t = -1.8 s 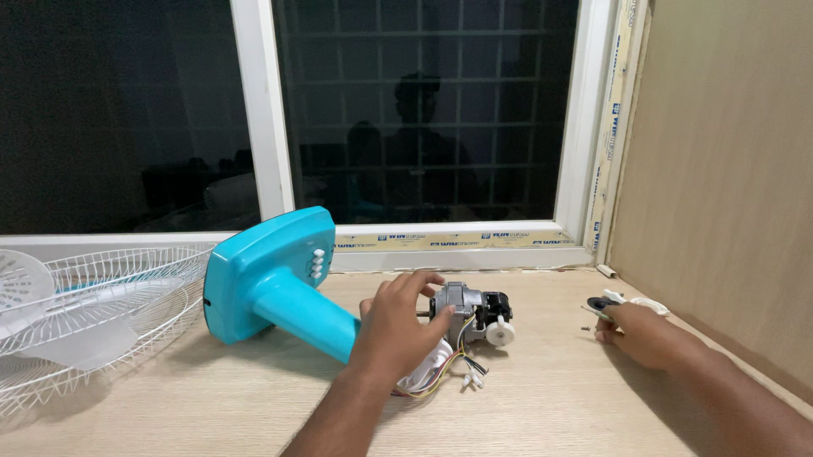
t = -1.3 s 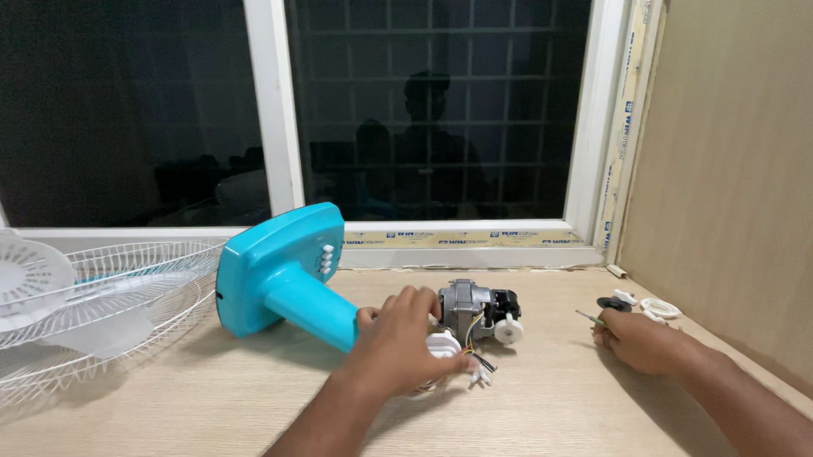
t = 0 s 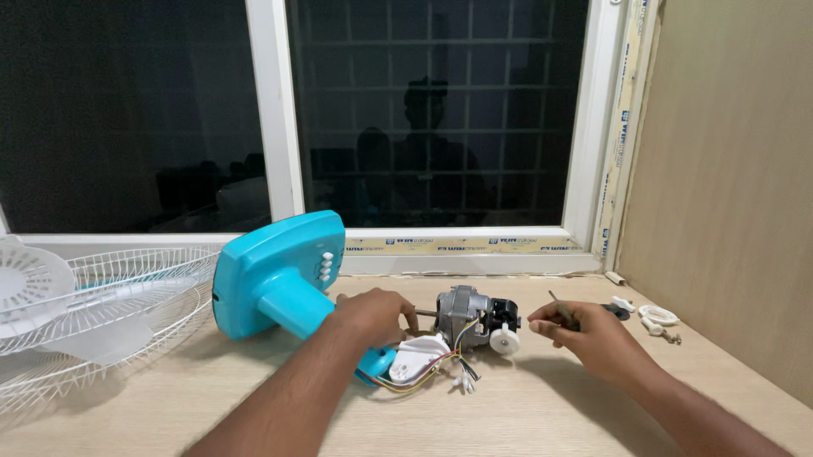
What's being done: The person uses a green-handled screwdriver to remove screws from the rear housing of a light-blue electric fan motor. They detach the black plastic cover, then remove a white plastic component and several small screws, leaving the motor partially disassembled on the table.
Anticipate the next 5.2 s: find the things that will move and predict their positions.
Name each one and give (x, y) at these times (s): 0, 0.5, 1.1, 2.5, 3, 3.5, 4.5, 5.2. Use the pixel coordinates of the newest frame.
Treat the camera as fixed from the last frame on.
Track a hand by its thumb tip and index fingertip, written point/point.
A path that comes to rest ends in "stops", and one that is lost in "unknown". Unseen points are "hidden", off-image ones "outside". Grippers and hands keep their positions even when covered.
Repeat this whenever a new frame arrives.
green-handled screwdriver: (564, 312) (506, 327) (510, 366) (504, 316) (505, 302) (533, 308) (586, 320) (535, 331)
brass link arm: hidden (424, 315) hidden hidden hidden (459, 319) (485, 362) (485, 362)
bundle of coloured wires with white caps: (451, 363) (451, 363) (464, 341) (465, 289) (471, 292) (479, 289) (405, 358) (395, 355)
left hand: (399, 344)/(412, 334) (414, 302)/(415, 291) (453, 307)/(483, 294) (456, 292)/(457, 284) (471, 289)/(469, 285) (474, 285)/(480, 278) (459, 318)/(455, 316) (465, 351)/(464, 352)
right hand: (531, 327)/(534, 327) (476, 344)/(475, 354) (489, 316)/(476, 334) (462, 317)/(460, 321) (469, 311)/(465, 323) (474, 320)/(472, 322) (543, 309)/(534, 309) (516, 347)/(523, 352)

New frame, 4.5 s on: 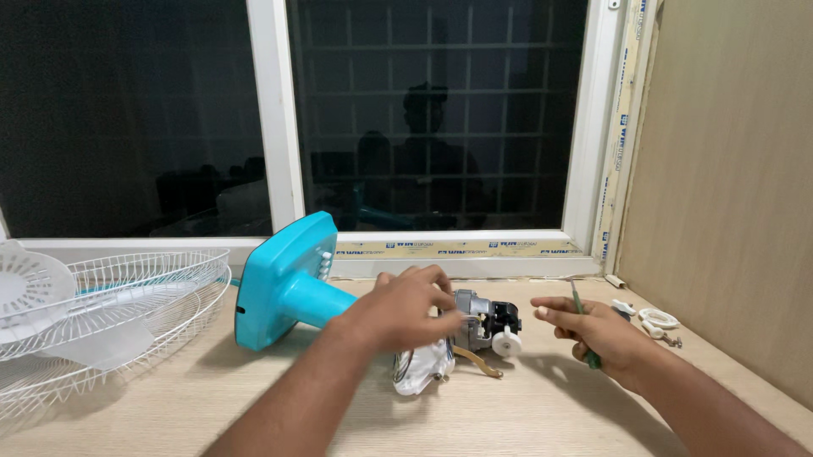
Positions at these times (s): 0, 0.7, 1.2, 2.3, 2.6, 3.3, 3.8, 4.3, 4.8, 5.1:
green-handled screwdriver: (584, 325) (534, 335) (535, 316) (535, 311) (537, 315) (543, 343) (545, 343) (559, 324) (549, 318) (549, 321)
white plastic neck bracket: (424, 367) hidden hidden (382, 319) (389, 315) stops
bundle of coloured wires with white caps: (404, 362) (478, 350) stops
left hand: (458, 322)/(453, 320) (464, 356)/(463, 357) (487, 325)/(478, 320) (474, 337)/(479, 320) (480, 340)/(478, 323) (493, 337)/(484, 324) (491, 329)/(482, 323) (485, 324)/(475, 326) (492, 322)/(480, 321) (493, 323)/(479, 319)
right hand: (542, 314)/(532, 313) (515, 352)/(521, 357) (512, 323)/(508, 336) (505, 307)/(501, 339) (508, 312)/(501, 344) (510, 308)/(503, 343) (512, 310)/(497, 339) (522, 308)/(515, 310) (510, 307)/(499, 307) (509, 309)/(497, 314)

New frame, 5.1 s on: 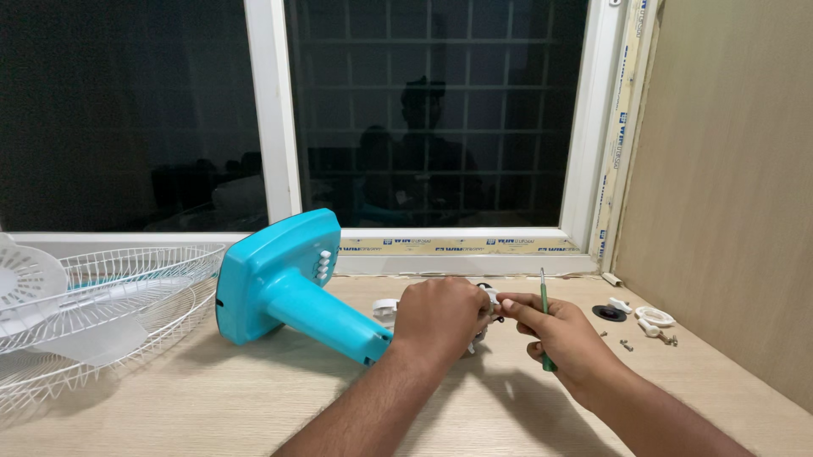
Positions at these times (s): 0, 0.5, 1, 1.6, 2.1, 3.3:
green-handled screwdriver: (545, 316) (542, 318) (537, 302) (526, 300) stops

